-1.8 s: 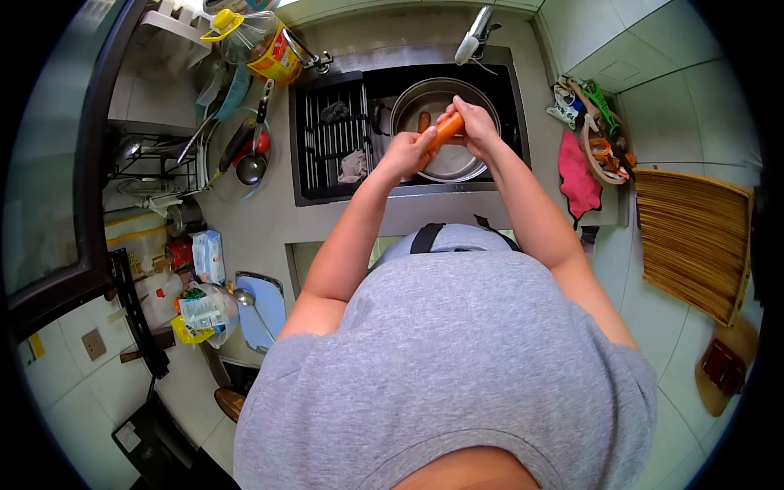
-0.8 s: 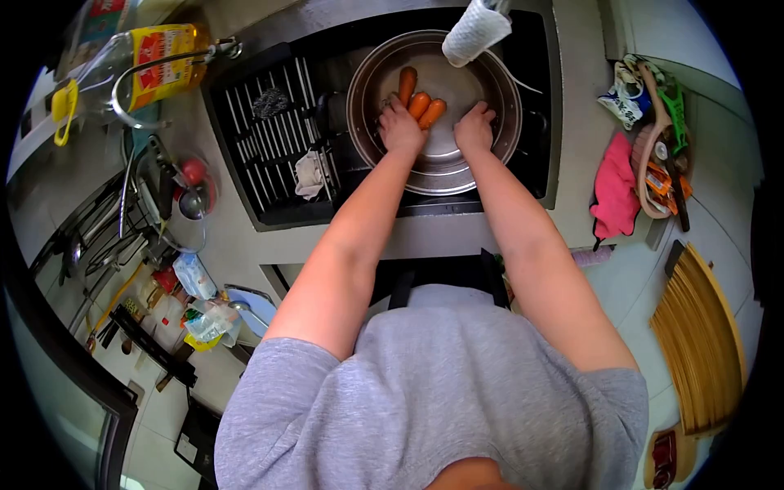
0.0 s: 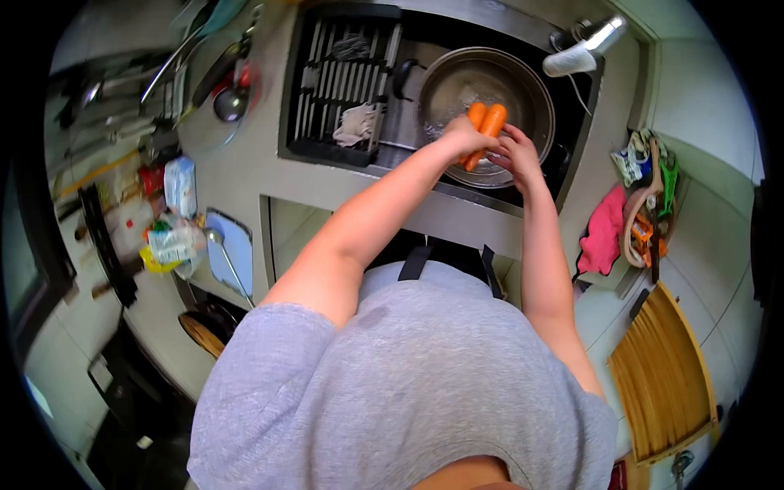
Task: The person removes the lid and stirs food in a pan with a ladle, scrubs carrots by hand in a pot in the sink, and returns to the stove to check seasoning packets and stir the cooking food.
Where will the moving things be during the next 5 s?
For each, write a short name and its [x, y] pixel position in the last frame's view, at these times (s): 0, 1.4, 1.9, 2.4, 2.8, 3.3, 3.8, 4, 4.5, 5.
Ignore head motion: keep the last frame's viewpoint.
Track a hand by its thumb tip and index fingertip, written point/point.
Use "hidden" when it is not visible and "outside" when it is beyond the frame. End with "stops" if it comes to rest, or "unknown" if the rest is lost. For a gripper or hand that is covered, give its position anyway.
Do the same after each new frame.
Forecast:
bunch of orange carrots: [485, 129] [223, 104] [234, 95] stops
stainless steel pot: [485, 116] [485, 116] [485, 116] [485, 116] [485, 116] [467, 143] [452, 184] [436, 204] [411, 206] [411, 206]
left hand: [496, 144]/[476, 135] [233, 85]/[234, 94] [304, 114]/[297, 122] [402, 94]/[384, 83] [426, 98]/[408, 74] [450, 160]/[456, 125] [352, 274]/[352, 265] [319, 338]/[313, 328] [306, 401]/[302, 396] [293, 406]/[290, 403]
right hand: [498, 139]/[498, 125] [493, 164]/[492, 146] [509, 155]/[510, 153] [540, 178]/[542, 190] [531, 191]/[543, 179] [484, 150]/[470, 138] [462, 136]/[454, 125] [378, 247]/[371, 229] [274, 322]/[272, 317] [251, 305]/[256, 304]

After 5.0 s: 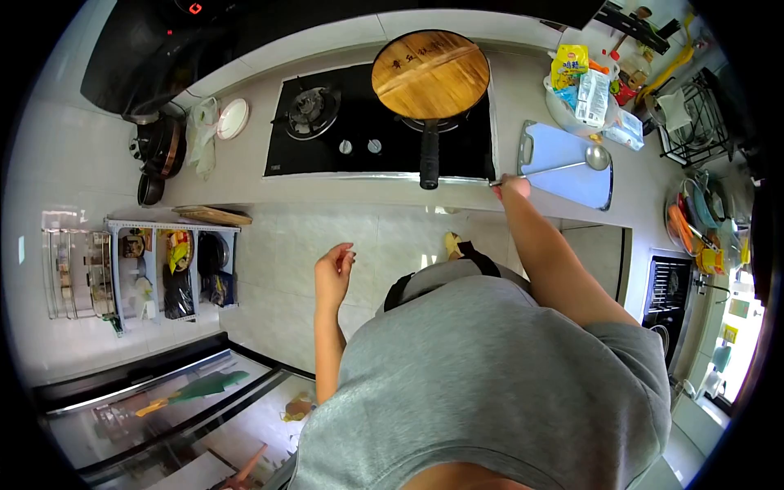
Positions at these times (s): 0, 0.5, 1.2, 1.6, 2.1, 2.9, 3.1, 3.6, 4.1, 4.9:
long metal ladle: [554, 169] [568, 185] [550, 216] [512, 134] [503, 133] [468, 126] [465, 126] [485, 105] [483, 102] [446, 113]
round wooden lid: [430, 75] [430, 74] [435, 80] [333, 77] [235, 159] [254, 165] [254, 163] stops
black wok with long handle: [430, 92] [430, 92] [430, 92] [430, 92] [430, 92] [430, 92] [430, 92] [430, 92] [436, 77] [434, 78]
left hand: [351, 255]/[352, 246] [395, 91]/[392, 84] [423, 64]/[422, 60] [311, 59]/[308, 58] [227, 160]/[223, 164] [249, 162]/[244, 170] [249, 161]/[245, 169] [327, 143]/[330, 140] [422, 170]/[428, 179] [410, 169]/[415, 178]
right hand: [504, 174]/[502, 182] [539, 204]/[537, 204] [505, 272]/[500, 264] [509, 210]/[513, 192] [523, 168]/[512, 141] [463, 153]/[458, 132] [452, 153]/[452, 133] [471, 147]/[475, 127] [470, 140]/[475, 123] [469, 160]/[462, 133]

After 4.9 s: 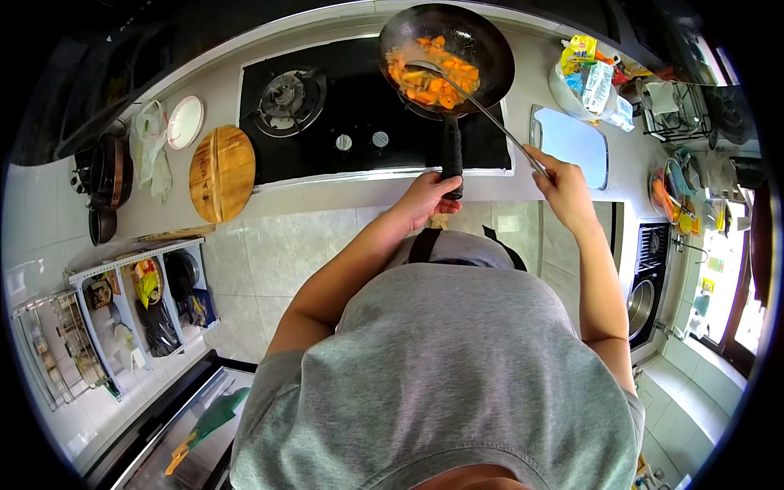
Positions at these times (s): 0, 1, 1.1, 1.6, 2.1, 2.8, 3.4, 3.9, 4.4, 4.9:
long metal ladle: [479, 108] [501, 61] [488, 67] [508, 101] [506, 127] [508, 108] [476, 117] [474, 120] [466, 118] [467, 120]
right hand: [539, 180]/[530, 148] [530, 113]/[527, 90] [515, 115]/[509, 97] [585, 147]/[562, 119] [567, 179]/[549, 155] [540, 172]/[535, 144] [516, 183]/[512, 156] [516, 187]/[512, 161] [509, 193]/[502, 162] [509, 193]/[503, 162]

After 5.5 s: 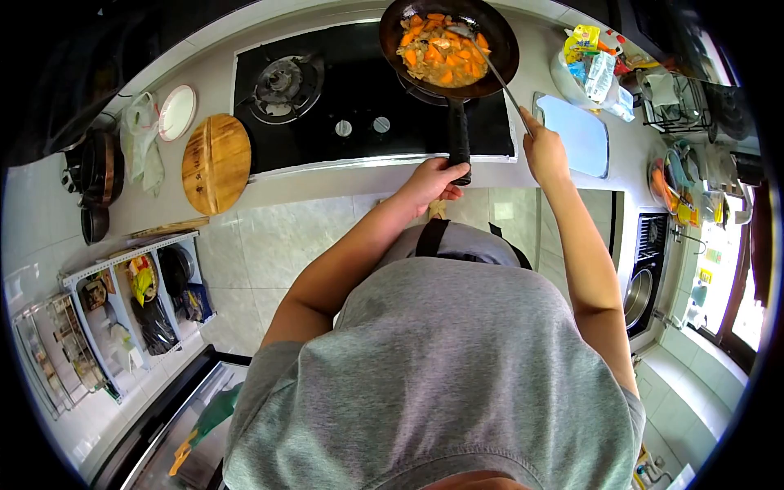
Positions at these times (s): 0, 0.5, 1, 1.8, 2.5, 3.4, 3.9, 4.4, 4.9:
long metal ladle: [497, 76] [478, 64] [469, 77] [504, 86] [511, 85] [607, 168] [612, 178] [598, 165] [599, 107]
round wooden lid: [217, 164] [217, 164] [217, 164] [212, 165] [209, 164] [440, 37] [435, 41] [458, 43] [448, 40]
left hand: [467, 165]/[466, 175] [467, 165]/[465, 176] [426, 150]/[428, 154] [202, 175]/[193, 183] [203, 166]/[197, 170] [453, 28]/[444, 23] [457, 35]/[447, 31] [520, 49]/[516, 34] [606, 144]/[603, 150]
right hand: [533, 136]/[525, 108] [523, 120]/[511, 92] [528, 140]/[510, 109] [525, 157]/[525, 129] [534, 180]/[541, 154] [599, 246]/[601, 225] [606, 249]/[605, 230] [603, 234]/[598, 216] [611, 172]/[603, 157]

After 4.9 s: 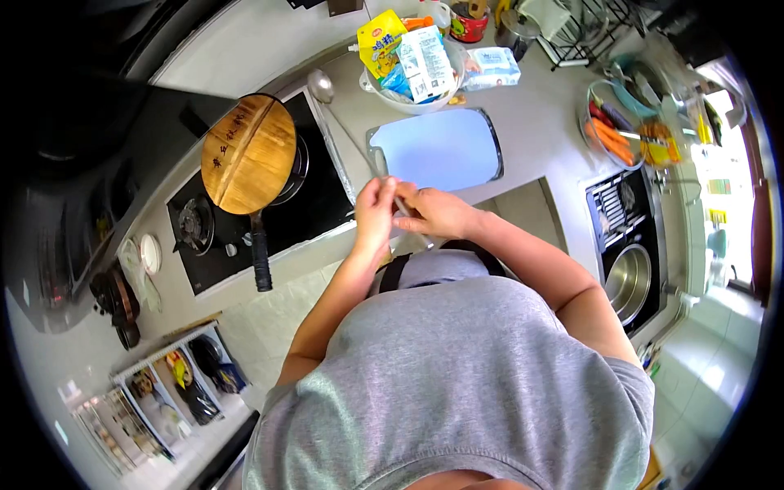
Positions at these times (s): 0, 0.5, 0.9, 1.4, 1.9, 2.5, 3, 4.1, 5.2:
long metal ladle: [354, 145] [352, 214] [354, 202] [365, 209] [378, 214] [358, 198] [365, 185] [366, 222] [368, 225]
white and blue printed packet: [425, 62] [425, 62] [416, 73] [486, 54] [508, 97] [516, 98] stops
clear pink zip bag of seasoning: hidden hidden hidden [428, 55] [428, 55] [424, 67] [430, 70] [415, 110] [423, 111]
left hand: [389, 179]/[399, 184] [359, 256]/[373, 264] [369, 256]/[377, 271] [368, 252]/[379, 266] [374, 256]/[384, 271] [361, 248]/[376, 263] [365, 230]/[378, 244] [367, 250]/[377, 264] [370, 256]/[379, 271]
right hand: [403, 214]/[399, 195] [443, 70]/[448, 52] [430, 71]/[436, 60] [499, 54]/[498, 54] [507, 63]/[516, 49] [435, 71]/[439, 63] [446, 65]/[449, 63] [429, 89]/[429, 80] [438, 90]/[438, 82]

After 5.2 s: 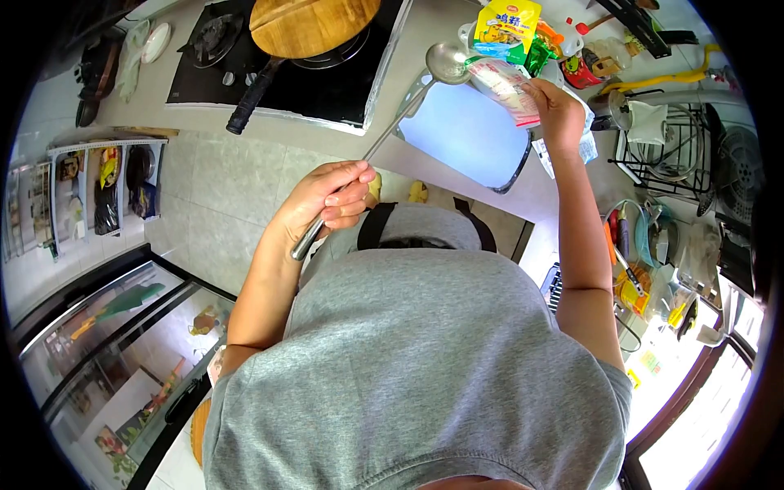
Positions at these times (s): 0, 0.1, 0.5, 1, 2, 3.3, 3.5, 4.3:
long metal ladle: [385, 135] [386, 134] [393, 135] [399, 130] [413, 123] [405, 105] stops
clear pink zip bag of seasoning: [505, 91] [506, 90] [517, 89] [522, 92] [591, 124] [562, 56] [544, 57] [534, 56]
left hand: [363, 162]/[360, 183] [363, 161]/[361, 182] [366, 161]/[366, 181] [368, 159]/[369, 179] [377, 159]/[375, 178] [373, 141]/[371, 159] stops
right hand: [528, 88]/[532, 83] [529, 89]/[534, 84] [537, 93]/[541, 88] [541, 96]/[544, 91] [593, 140]/[591, 135] [566, 73]/[565, 71] [550, 65]/[554, 63] [501, 68]/[504, 72]

